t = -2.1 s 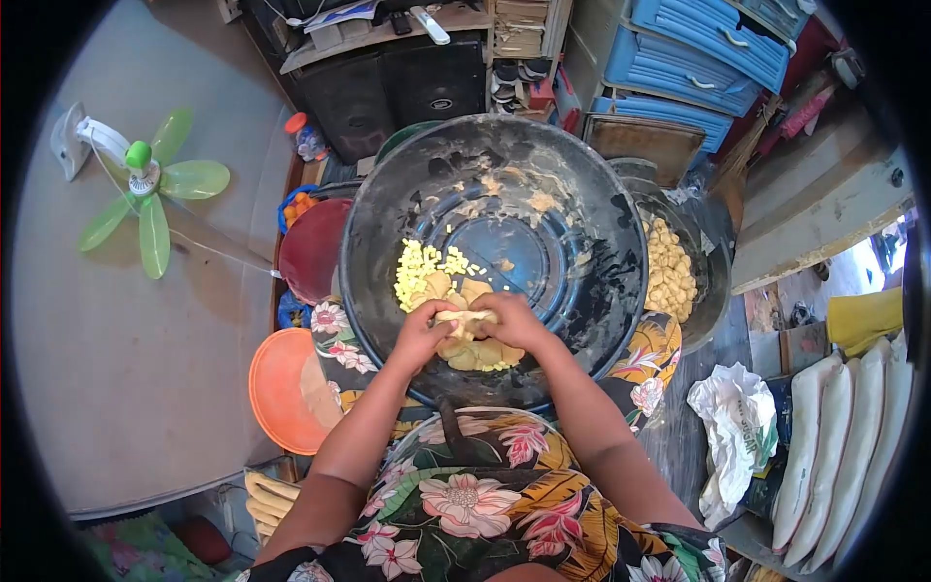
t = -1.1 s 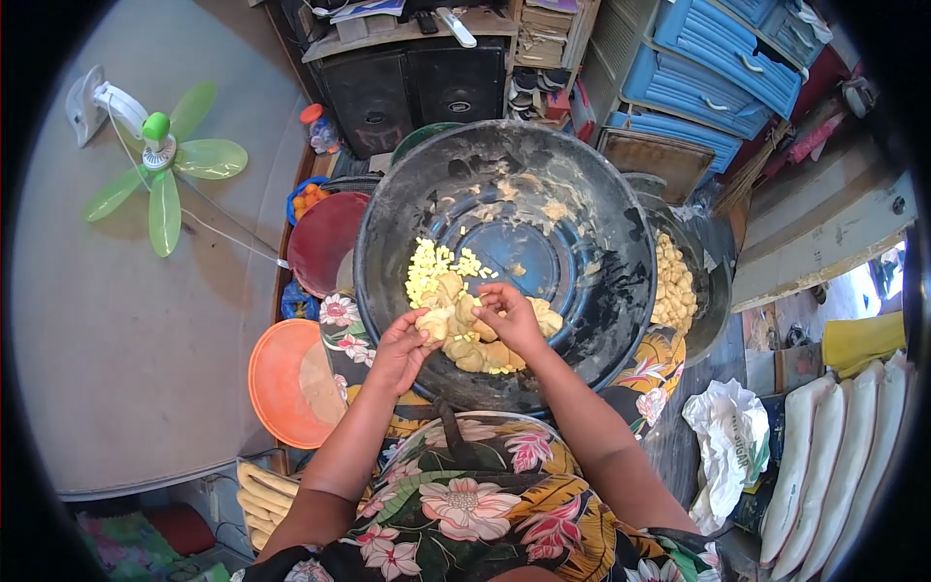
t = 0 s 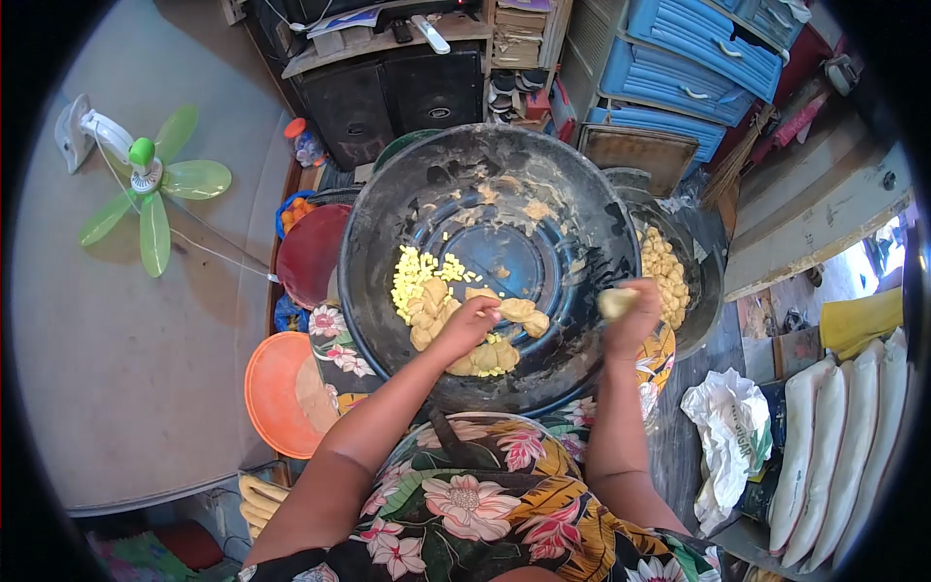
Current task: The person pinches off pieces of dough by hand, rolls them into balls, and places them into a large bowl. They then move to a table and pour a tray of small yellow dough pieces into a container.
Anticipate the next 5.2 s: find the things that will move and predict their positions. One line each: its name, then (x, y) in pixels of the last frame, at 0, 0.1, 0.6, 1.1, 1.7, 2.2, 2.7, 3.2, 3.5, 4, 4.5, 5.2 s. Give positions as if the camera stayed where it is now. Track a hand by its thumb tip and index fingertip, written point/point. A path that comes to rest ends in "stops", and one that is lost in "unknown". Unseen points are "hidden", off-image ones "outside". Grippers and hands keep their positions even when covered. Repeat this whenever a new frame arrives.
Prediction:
tan dough piece: (617, 303) (670, 285) hidden hidden hidden hidden hidden hidden hidden hidden hidden hidden
tan dough piece: (516, 310) (520, 310) (517, 314) (381, 306) (390, 331) (411, 335) (421, 345) (653, 272) hidden hidden hidden hidden
tan dough piece: hidden hidden hidden (511, 277) (511, 277) (511, 277) (511, 277) (511, 277) (511, 277) (495, 287) (444, 335) (449, 317)
left hand: (494, 310)/(496, 302) (517, 327)/(519, 307) (507, 324)/(516, 307) (386, 310)/(379, 292) (380, 322)/(399, 302) (404, 318)/(424, 297) (404, 310)/(418, 291) (421, 299)/(429, 295) (458, 349)/(464, 320) (447, 325)/(441, 302) (441, 334)/(447, 314) (450, 326)/(451, 303)
right hand: (645, 290)/(621, 289) (685, 274)/(682, 275) (522, 326)/(523, 300) (488, 331)/(478, 325) (455, 320)/(456, 312) (427, 337)/(430, 319) (429, 368)/(429, 353) (682, 263)/(672, 250) (595, 258)/(607, 238) (492, 301)/(497, 278) (486, 342)/(487, 327) (465, 323)/(465, 306)

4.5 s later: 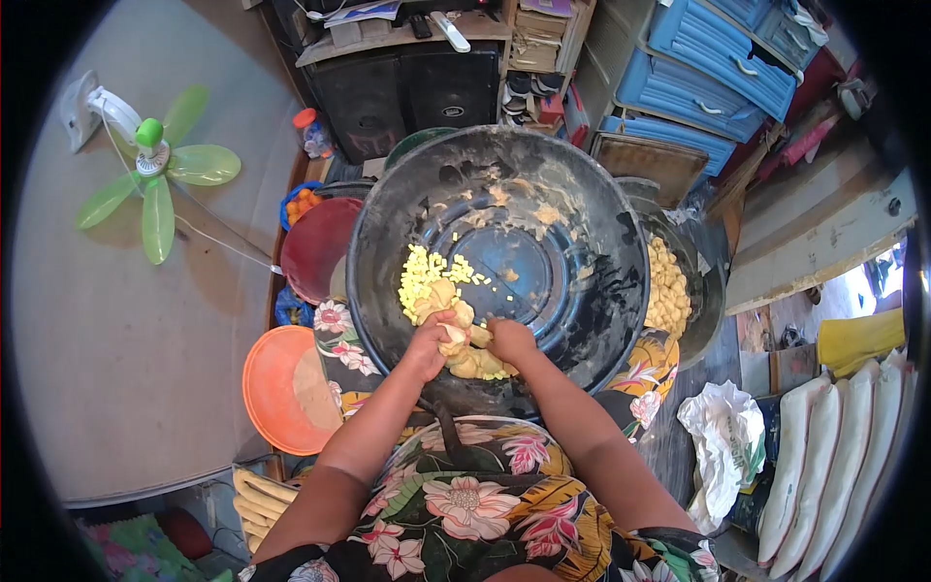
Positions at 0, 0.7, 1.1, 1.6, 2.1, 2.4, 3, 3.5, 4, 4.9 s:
tan dough piece: (454, 338) (461, 320) (472, 339) (483, 343) hidden hidden hidden hidden hidden hidden
tan dough piece: hidden hidden hidden hidden hidden (485, 336) (477, 319) (478, 324) (484, 340) hidden
left hand: (449, 335)/(456, 315) (459, 328)/(460, 305) (476, 337)/(481, 318) (482, 327)/(480, 310) (488, 345)/(495, 333) (479, 339)/(481, 331) (473, 324)/(475, 312) (473, 326)/(479, 310) (482, 332)/(491, 323) (495, 371)/(504, 353)
right hand: (491, 345)/(493, 330) (474, 326)/(475, 309) (472, 356)/(469, 338) (475, 353)/(475, 328) (582, 286)/(591, 267) (507, 338)/(506, 335) (492, 322)/(495, 319) (491, 327)/(491, 316) (484, 355)/(483, 337) (608, 286)/(617, 268)

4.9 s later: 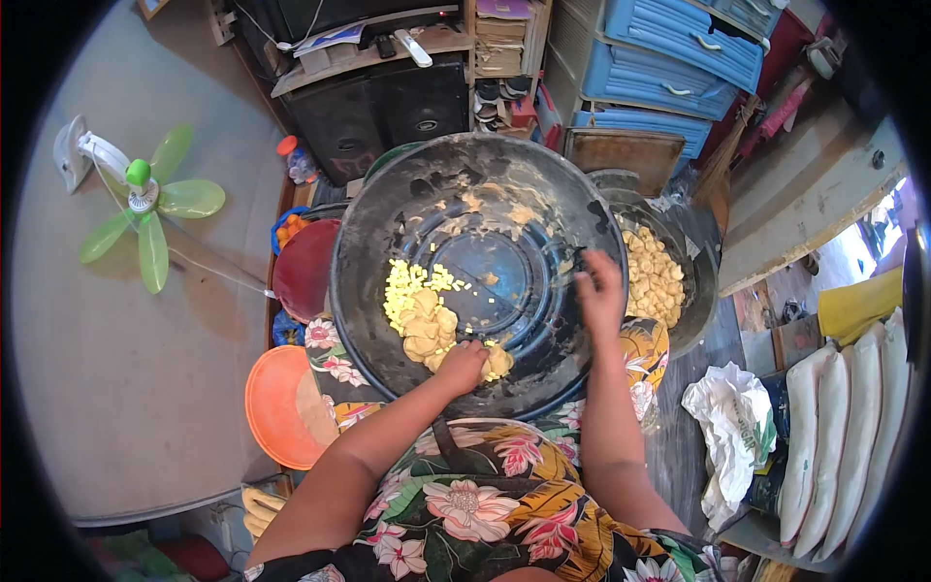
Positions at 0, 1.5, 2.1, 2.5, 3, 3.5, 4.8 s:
tan dough piece: hidden (446, 328) (555, 270) hidden hidden hidden hidden
left hand: (482, 374)/(490, 355) (443, 330)/(449, 314) (465, 355)/(461, 347) (461, 378)/(467, 360) (430, 326)/(440, 316) (445, 330)/(449, 315) (452, 366)/(455, 358)
right hand: (582, 278)/(589, 258) (452, 347)/(446, 332) (571, 265)/(569, 255) (552, 282)/(551, 264) (475, 343)/(477, 335) (460, 327)/(462, 320) (510, 311)/(504, 298)

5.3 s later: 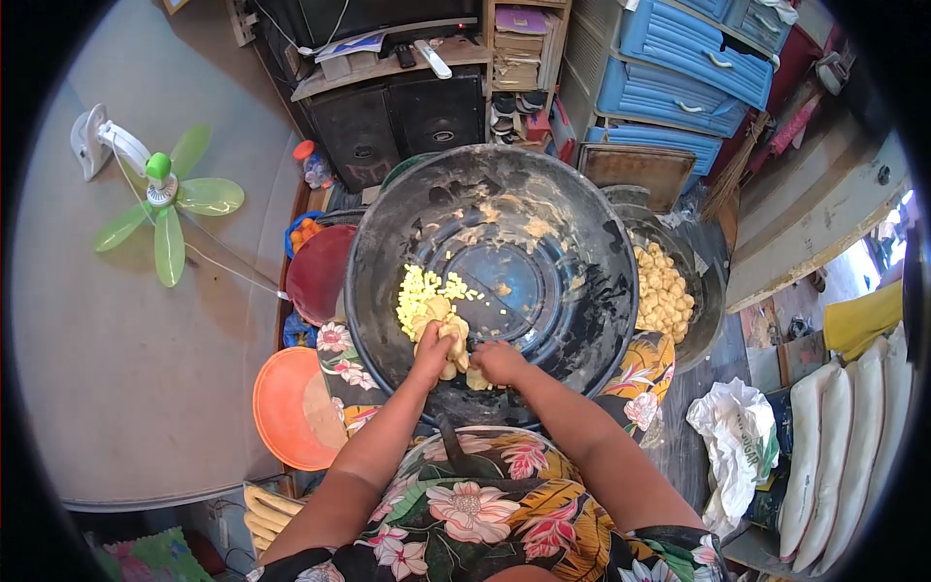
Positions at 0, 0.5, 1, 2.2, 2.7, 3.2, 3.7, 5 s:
tan dough piece: (452, 339) (454, 334) (464, 335) (529, 301) hidden hidden hidden hidden
left hand: (455, 337)/(453, 330) (446, 326)/(455, 326) (457, 339)/(457, 319) (472, 346)/(471, 341) (465, 385)/(469, 373) (461, 386)/(465, 373) (474, 369)/(466, 363) (479, 374)/(472, 361)
right hand: (483, 368)/(477, 368) (490, 378)/(488, 375) (479, 340)/(482, 332) (518, 303)/(535, 293) (578, 290)/(579, 280) (499, 389)/(503, 358) (495, 359)/(504, 339) (494, 390)/(495, 381)

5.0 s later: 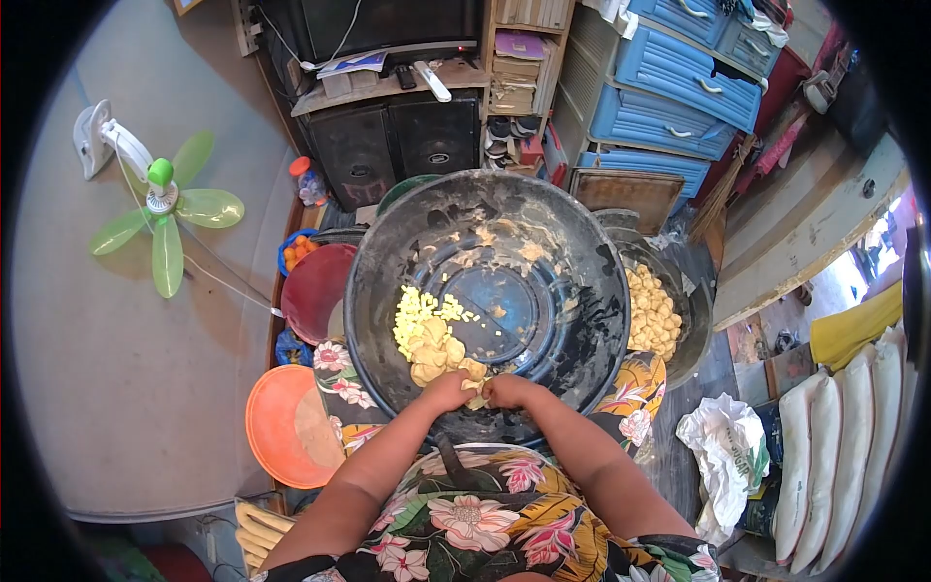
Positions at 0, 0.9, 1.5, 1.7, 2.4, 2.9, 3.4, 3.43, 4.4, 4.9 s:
tan dough piece: (473, 386) (469, 372) (452, 353) (451, 353) (450, 358) (449, 356) (454, 358) (454, 358) (468, 368) (669, 250)
left hand: (476, 394)/(468, 381) (469, 370)/(457, 370) (455, 353)/(445, 352) (453, 352)/(443, 353) (449, 361)/(453, 349) (449, 361)/(448, 349) (449, 351)/(454, 344) (449, 351)/(455, 344) (472, 367)/(473, 364) (450, 347)/(451, 350)
right hand: (490, 409)/(490, 400) (492, 382)/(489, 371) (470, 385)/(466, 384) (466, 383)/(464, 383) (471, 385)/(466, 384) (465, 381)/(463, 375) (465, 361)/(463, 353) (466, 361)/(464, 353) (470, 377)/(467, 356) (629, 288)/(652, 271)

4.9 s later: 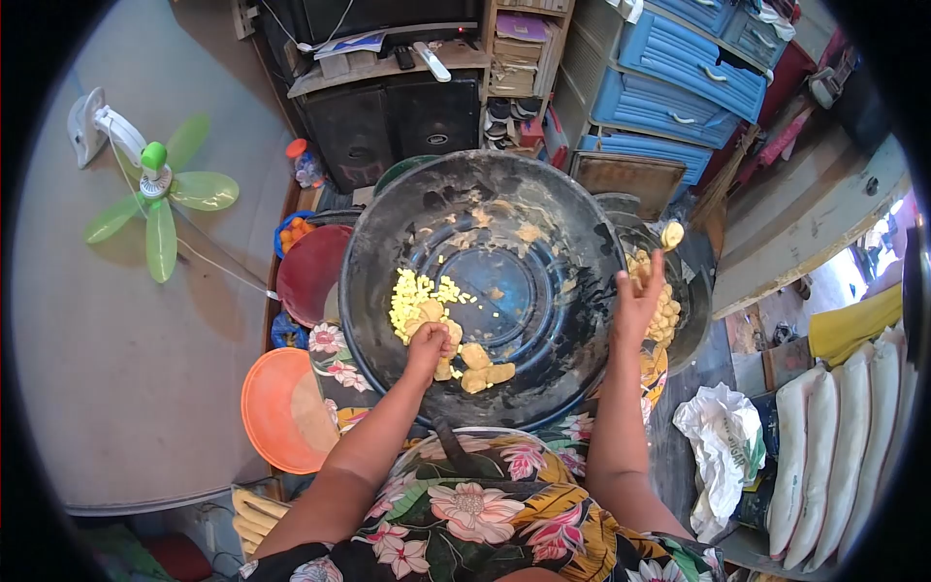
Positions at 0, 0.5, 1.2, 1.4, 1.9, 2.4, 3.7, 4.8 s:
tan dough piece: hidden (448, 339) (467, 349) (463, 341) (451, 338) (454, 352) hidden hidden
tan dough piece: hidden hidden hidden hidden hidden hidden (484, 380) (414, 321)
left hand: (446, 330)/(447, 332) (433, 332)/(435, 329) (462, 341)/(464, 342) (447, 329)/(453, 328) (449, 334)/(449, 322) (455, 336)/(466, 326) (474, 384)/(470, 377) (408, 323)/(408, 313)
right hand: (629, 272)/(653, 254) (458, 357)/(467, 340) (476, 328)/(470, 320) (476, 328)/(470, 322) (463, 336)/(464, 325) (456, 369)/(454, 355) (490, 374)/(485, 363) (450, 362)/(441, 356)

